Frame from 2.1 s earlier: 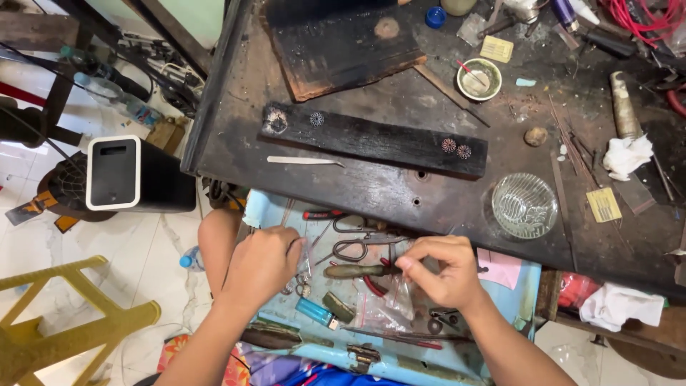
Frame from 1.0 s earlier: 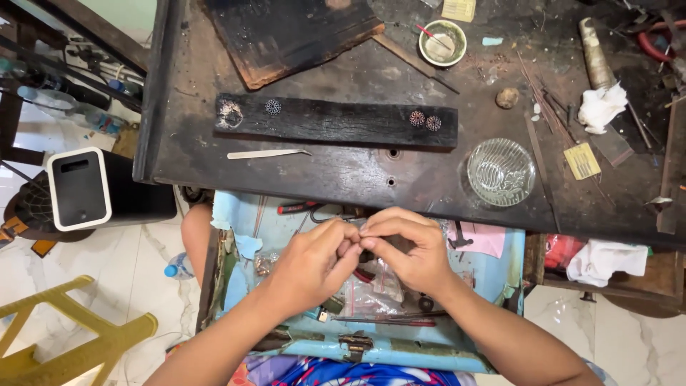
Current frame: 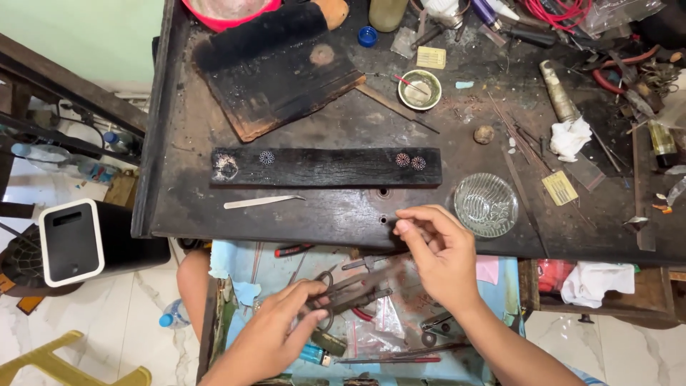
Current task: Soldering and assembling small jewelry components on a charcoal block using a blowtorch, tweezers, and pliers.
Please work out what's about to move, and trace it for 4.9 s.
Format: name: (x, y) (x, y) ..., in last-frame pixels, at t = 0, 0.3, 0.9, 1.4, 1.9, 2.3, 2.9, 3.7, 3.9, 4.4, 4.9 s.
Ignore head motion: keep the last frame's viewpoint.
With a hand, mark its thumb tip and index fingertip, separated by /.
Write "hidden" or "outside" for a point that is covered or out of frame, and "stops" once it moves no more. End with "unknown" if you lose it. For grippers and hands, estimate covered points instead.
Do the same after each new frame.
dark iron scissors: (354, 289) (343, 276) (338, 280) (343, 279) (346, 283) (361, 294) (386, 300) (398, 301) (399, 301) (396, 298) (391, 298)
left hand: (324, 313)/(329, 291) (347, 314)/(351, 306) (344, 309)/(342, 311) (340, 312)/(339, 307) (349, 313)/(346, 313) (364, 323)/(367, 304) (388, 336)/(389, 326) (397, 338)/(398, 325) (396, 339)/(398, 323) (396, 343)/(397, 333) (393, 340)/(395, 328)
right hand: (401, 226)/(397, 217) (366, 229)/(361, 225) (370, 235)/(367, 230) (373, 235)/(371, 232) (373, 254)/(383, 226) (389, 259)/(386, 246) (412, 260)/(411, 254) (423, 264)/(422, 263) (423, 264)/(422, 263) (420, 255)/(420, 255) (416, 252)/(418, 252)

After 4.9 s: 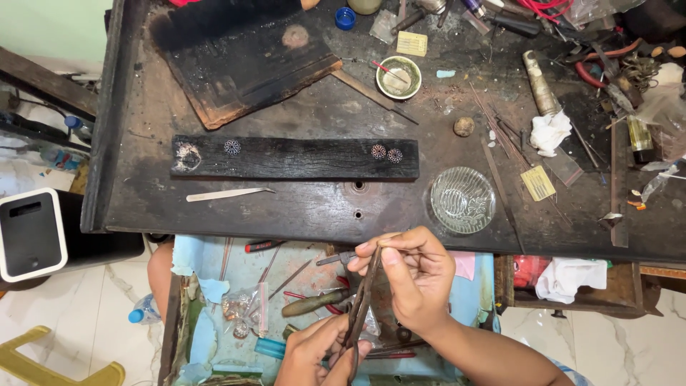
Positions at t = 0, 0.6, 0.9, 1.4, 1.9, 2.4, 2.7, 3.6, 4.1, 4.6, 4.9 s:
dark iron scissors: (361, 300) (361, 299) (358, 300) (353, 308) (324, 298) (299, 296) (303, 291) (330, 305) stops
thin metal wire: hidden hidden hidden (394, 255) (356, 232) hidden hidden (371, 257) stops
left hand: (365, 341)/(368, 328) (368, 338)/(366, 333) (364, 337)/(360, 335) (361, 344)/(362, 345) (326, 333)/(338, 339) (303, 331)/(321, 333) (312, 321)/(322, 323) (336, 332)/(334, 332) stops
right hand: (388, 252)/(392, 252) (385, 248)/(390, 252) (383, 250)/(387, 253) (368, 252)/(382, 260) (337, 231)/(348, 239) (326, 224)/(337, 233) (324, 219)/(334, 230) (347, 261)/(354, 259) (349, 266)/(358, 265) stops

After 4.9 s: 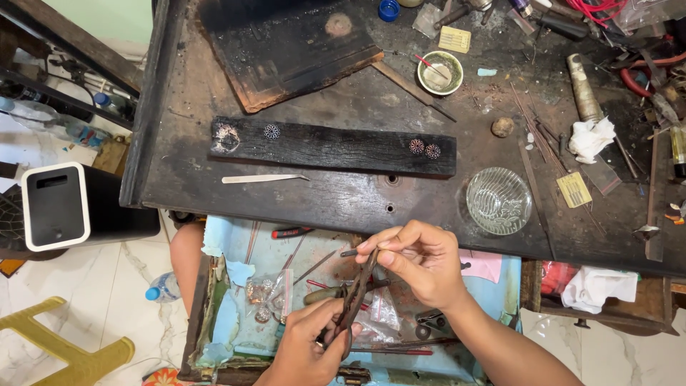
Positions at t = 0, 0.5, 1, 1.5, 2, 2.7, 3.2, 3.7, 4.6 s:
dark iron scissors: (354, 298) (354, 297) (355, 300) (356, 301) (357, 301) (356, 300) (356, 296) (352, 297) (321, 283)
thin metal wire: (405, 253) (403, 250) (403, 254) (403, 256) (403, 256) (403, 255) (401, 249) (389, 229) hidden
left hand: (358, 322)/(355, 320) (358, 322)/(353, 324) (357, 322)/(357, 319) (358, 323)/(359, 316) (359, 324)/(359, 320) (358, 323)/(360, 315) (360, 325)/(360, 323) (355, 326)/(359, 334) (328, 316)/(343, 318)
right hand: (381, 257)/(389, 256) (381, 254)/(381, 250) (384, 259)/(383, 256) (384, 259)/(385, 257) (384, 258)/(385, 258) (383, 257)/(385, 257) (383, 250)/(388, 253) (377, 239)/(390, 246) (354, 214)/(366, 227)

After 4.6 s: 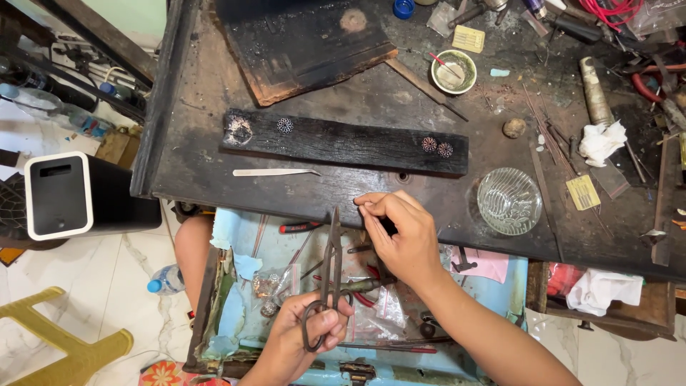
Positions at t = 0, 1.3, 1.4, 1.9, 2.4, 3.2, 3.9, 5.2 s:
dark iron scissors: (330, 277) (361, 287) (361, 287) (382, 289) (400, 309) (392, 303) stops
curved steel tweezers: (275, 172) (275, 172) (275, 172) (275, 172) (283, 177) (240, 168) (259, 175) (287, 220)
flower-shaped jewelry piece: (284, 124) (284, 124) (284, 124) (284, 124) (284, 124) (284, 124) (291, 141) (338, 191)
thin metal wire: hidden (412, 238) (411, 239) (418, 248) (414, 263) (398, 265) (401, 266) (396, 270)
left hand: (336, 310)/(351, 313) (368, 320)/(366, 319) (368, 319)/(366, 315) (355, 316)/(345, 316) (275, 181)/(275, 180) (239, 169)/(240, 166) (253, 182)/(255, 185) (281, 220)/(278, 219)
right hand: (365, 209)/(378, 222) (390, 236)/(395, 236) (389, 236)/(395, 237) (391, 248)/(400, 250) (380, 261)/(389, 266) (372, 266)/(376, 269) (372, 267)/(378, 270) (370, 271)/(378, 275)

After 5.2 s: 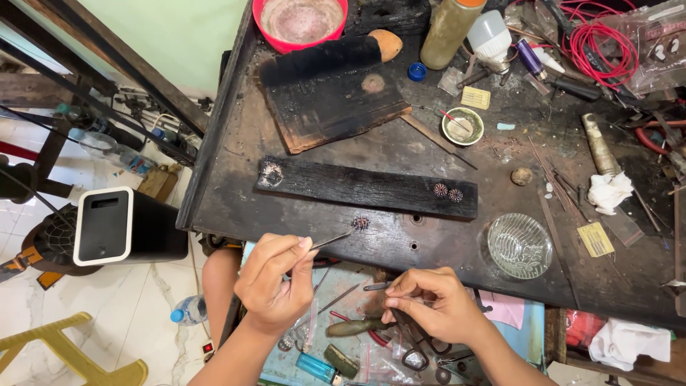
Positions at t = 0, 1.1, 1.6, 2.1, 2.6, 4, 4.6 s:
dark iron scissors: (412, 333) (422, 356) (432, 368) stops
curved steel tweezers: (316, 247) (283, 210) (278, 205) (336, 246) (342, 249) (370, 221) (373, 218)
flower-shaped jewelry piece: (360, 223) (310, 177) (306, 173) stops
thin metal wire: (413, 299) (394, 317) (383, 324) (381, 326) (381, 326) hidden hidden
left hand: (311, 247)/(308, 246) (285, 213)/(286, 216) (279, 209)/(278, 211) (334, 249)/(333, 248) (339, 253)/(336, 252) (364, 226)/(363, 227) (369, 223)/(368, 222)
right hand: (388, 299)/(396, 304) (373, 322)/(393, 329) (365, 329)/(383, 335) (366, 331)/(373, 333) (368, 331)/(373, 332) stops

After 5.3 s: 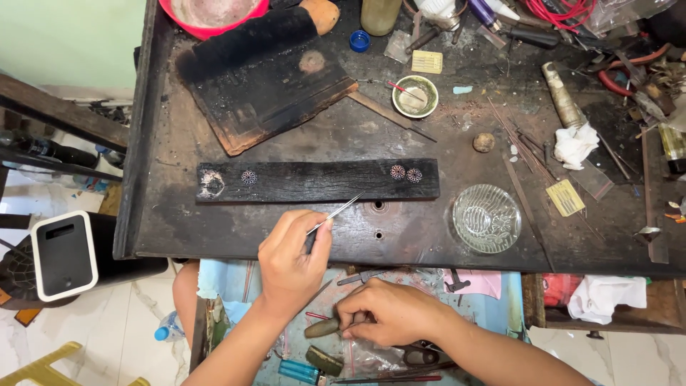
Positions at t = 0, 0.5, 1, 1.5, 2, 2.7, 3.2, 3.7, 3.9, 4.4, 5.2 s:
curved steel tweezers: (328, 218) (333, 215) (337, 215) (337, 216) (303, 242) (296, 250) (299, 248) (342, 226) (345, 225) (349, 223) (344, 227)
left hand: (326, 222)/(325, 221) (331, 220)/(331, 218) (334, 219)/(334, 218) (335, 219)/(335, 218) (314, 238)/(313, 240) (298, 252)/(296, 254) (299, 250)/(299, 252) (338, 230)/(338, 230) stops

